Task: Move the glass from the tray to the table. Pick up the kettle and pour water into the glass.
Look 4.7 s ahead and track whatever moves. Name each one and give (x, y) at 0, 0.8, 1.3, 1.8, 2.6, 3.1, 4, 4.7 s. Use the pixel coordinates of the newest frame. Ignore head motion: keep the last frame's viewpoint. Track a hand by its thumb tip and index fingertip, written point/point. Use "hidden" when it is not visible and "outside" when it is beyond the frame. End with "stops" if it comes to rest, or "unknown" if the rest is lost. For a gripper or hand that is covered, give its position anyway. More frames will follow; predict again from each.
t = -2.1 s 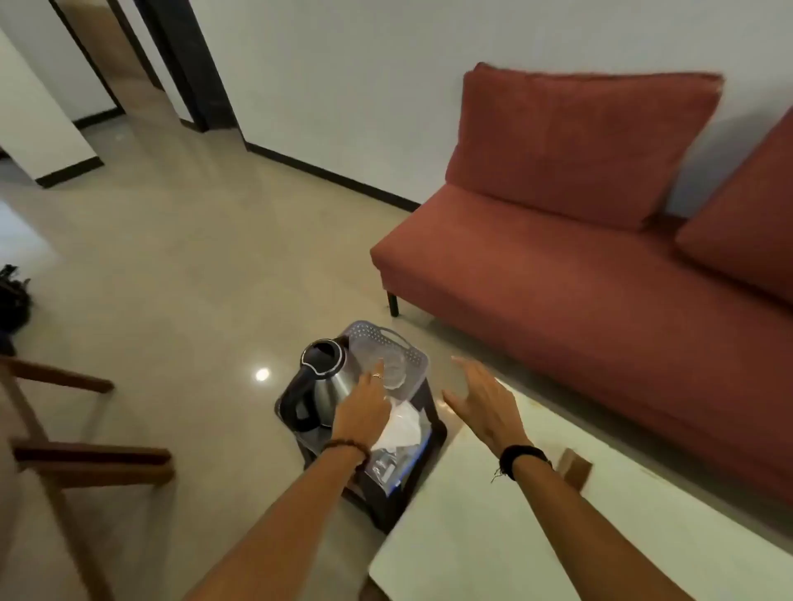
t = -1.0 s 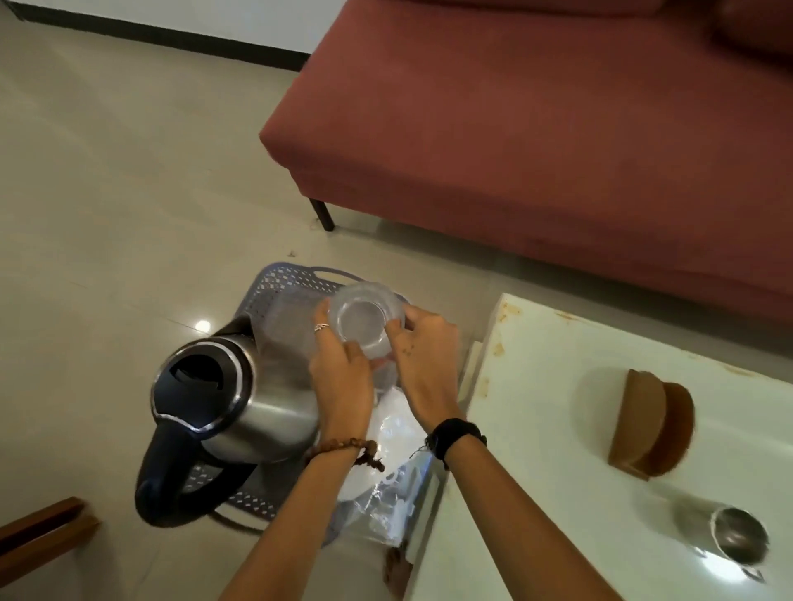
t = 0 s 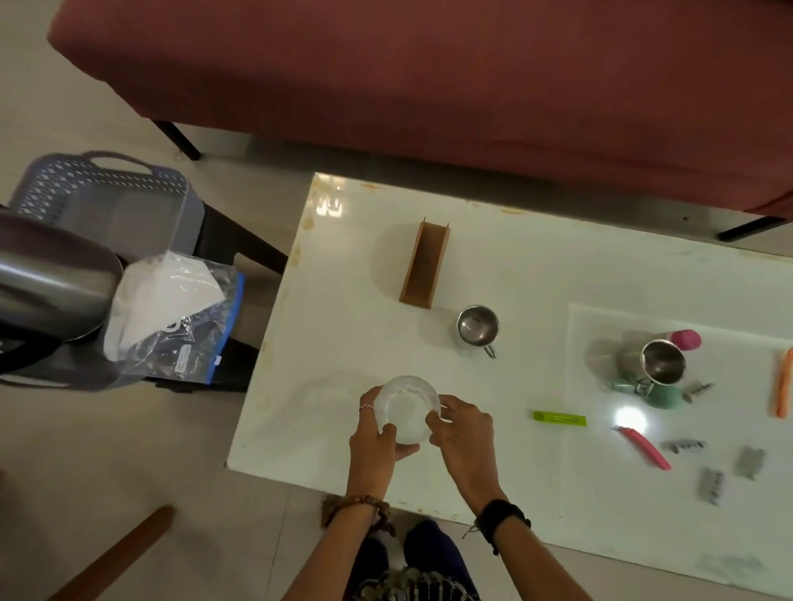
clear drinking glass: (406, 409) (405, 395) stops
steel kettle with black handle: (50, 279) (50, 279) (50, 279) (54, 271) (42, 249) (68, 290) (496, 459) (489, 465)
left hand: (391, 430)/(387, 385) (389, 403)/(371, 373) (133, 423)/(74, 386) (54, 387)/outside (58, 389)/outside (85, 394)/(16, 355) (412, 439)/(374, 361) (422, 421)/(394, 362)
right hand: (431, 415)/(425, 403) (425, 390)/(438, 374) (130, 383)/(126, 367) outside outside outside (535, 553)/(551, 543) (469, 517)/(482, 488)

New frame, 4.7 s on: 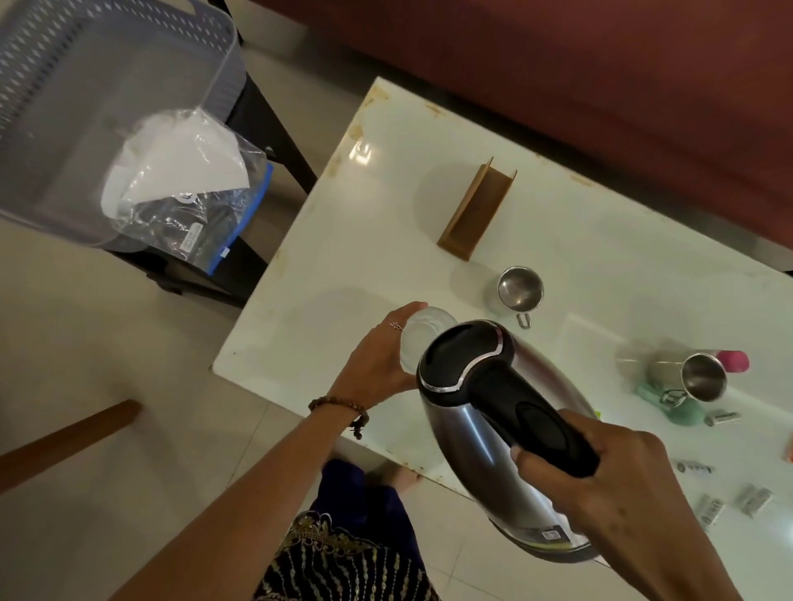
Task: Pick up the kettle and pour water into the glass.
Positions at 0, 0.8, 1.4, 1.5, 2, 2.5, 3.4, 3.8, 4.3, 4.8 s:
clear drinking glass: (424, 337) (397, 330) stops
steel kettle with black handle: (508, 434) (493, 429) (502, 442) stops
left hand: (441, 372)/(423, 302) (422, 361)/(394, 296) (414, 367)/(393, 296) stops
right hand: (523, 477)/(527, 451) (462, 427)/(484, 439) (475, 450)/(491, 461) (476, 452)/(507, 480) (469, 460)/(489, 480) (472, 451)/(483, 454) (470, 452)/(496, 477) (475, 454)/(499, 470) (478, 442)/(510, 481) (473, 441)/(508, 489)

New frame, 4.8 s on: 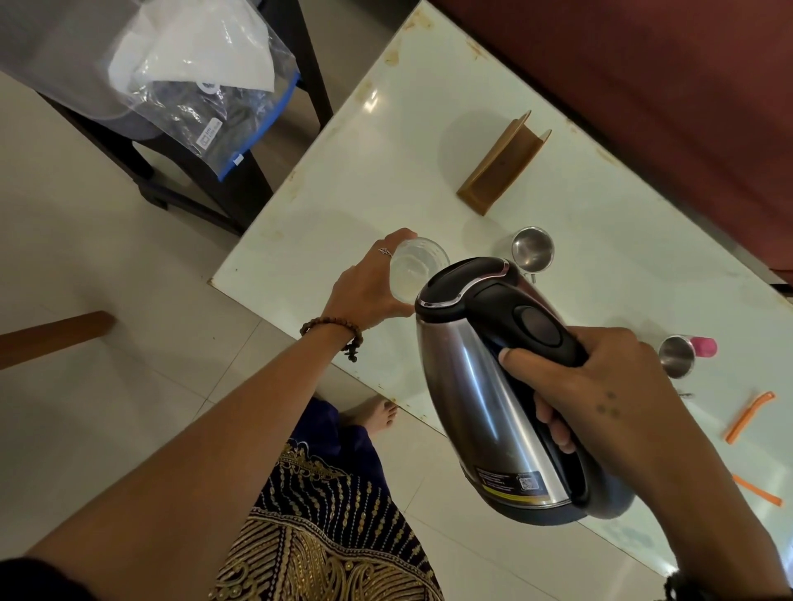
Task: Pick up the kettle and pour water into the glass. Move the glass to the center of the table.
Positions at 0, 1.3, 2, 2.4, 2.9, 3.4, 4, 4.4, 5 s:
steel kettle with black handle: (501, 387) (499, 382) (507, 359) (504, 327) (312, 102) outside outside outside outside
left hand: (424, 306)/(414, 237) (430, 307)/(417, 238) (425, 306)/(416, 238) (402, 287)/(387, 204) (50, 70)/outside outside outside outside (75, 138)/(21, 63)
right hand: (506, 360)/(536, 402) (503, 355)/(515, 384) (559, 411)/(579, 420) (565, 402)/(608, 344) unknown

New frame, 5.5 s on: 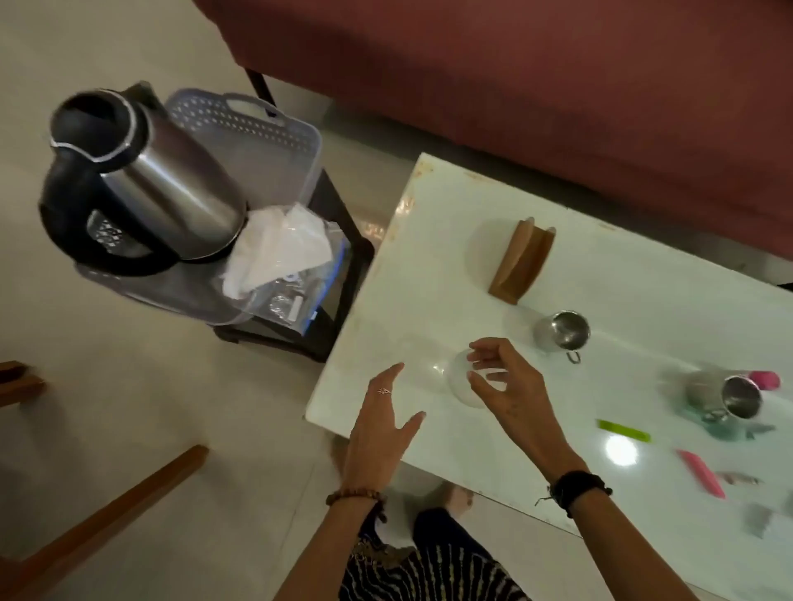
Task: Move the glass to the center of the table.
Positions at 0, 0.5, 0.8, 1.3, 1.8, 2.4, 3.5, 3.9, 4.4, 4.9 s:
clear drinking glass: (473, 377) (471, 379) (471, 377) (579, 389) (724, 350) (681, 302) (684, 310) stops
left hand: (427, 412)/(409, 362) (467, 411)/(463, 348) (473, 402)/(467, 346) (557, 425)/(581, 357) (696, 385)/(735, 317) (682, 332)/(682, 276) (689, 340)/(689, 285) (686, 351)/(666, 292) (589, 356)/(608, 343) (293, 325)/(290, 284)
right hand: (466, 374)/(467, 349) (463, 410)/(491, 356) (461, 404)/(489, 348) (571, 419)/(615, 356) (713, 377)/(772, 327) (680, 330)/(708, 283) (686, 335)/(710, 291) (707, 352)/(742, 299) (623, 353)/(629, 343) (310, 296)/(311, 287)

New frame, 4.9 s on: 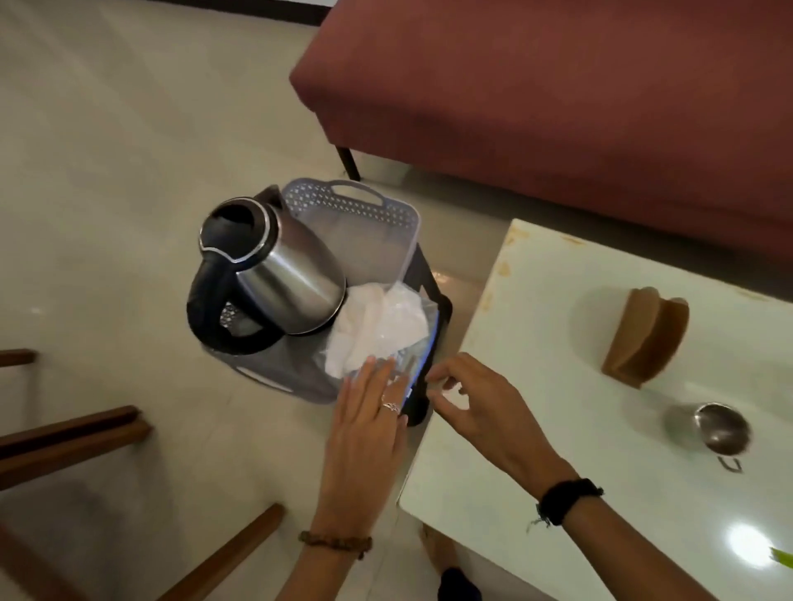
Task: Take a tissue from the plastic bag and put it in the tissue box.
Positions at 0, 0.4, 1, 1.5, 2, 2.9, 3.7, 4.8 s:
clear plastic bag with blue zip: (382, 337) (384, 335) (553, 335) outside outside outside outside (697, 525)
left hand: (404, 419)/(403, 376) (370, 388)/(388, 338) (551, 394)/(542, 330) outside outside (742, 498)/(762, 521) outside (750, 535)/(757, 537)
right hand: (426, 392)/(426, 382) (396, 357)/(416, 353) (545, 348)/(551, 327) outside outside outside (791, 550)/outside (681, 497)/(694, 520)

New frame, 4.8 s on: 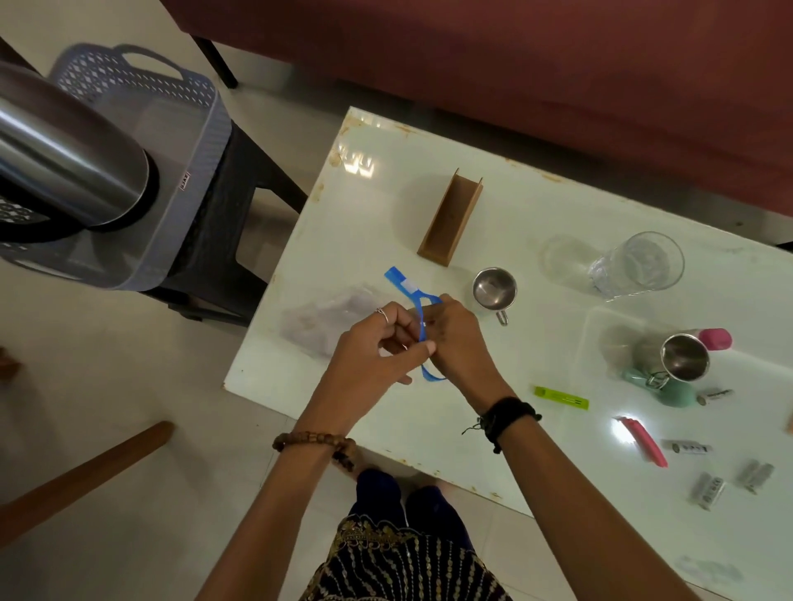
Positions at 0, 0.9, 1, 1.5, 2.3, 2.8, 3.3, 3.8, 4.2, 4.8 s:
clear plastic bag with blue zip: (353, 322) (415, 292) (407, 306) (382, 347) stops
white tissue: hidden (447, 267) (458, 301) (486, 296) (436, 297) (447, 270) (453, 282) (458, 304) (470, 269) (464, 282)
left hand: (430, 340)/(425, 337) (359, 286)/(365, 281) (351, 293)/(351, 289) (357, 338)/(315, 305) (407, 272)/(447, 273) (464, 290)/(461, 267) (436, 270)/(443, 265) (441, 260)/(444, 264) (361, 244)/(395, 245) (375, 257)/(438, 258)
right hand: (412, 329)/(401, 339) (476, 278)/(474, 298) (489, 278)/(487, 290) (515, 281)/(508, 285) (452, 311)/(459, 264) (469, 270)/(450, 280) (454, 270)/(467, 280) (449, 299)/(450, 254) (464, 240)/(453, 225) (498, 261)/(502, 235)

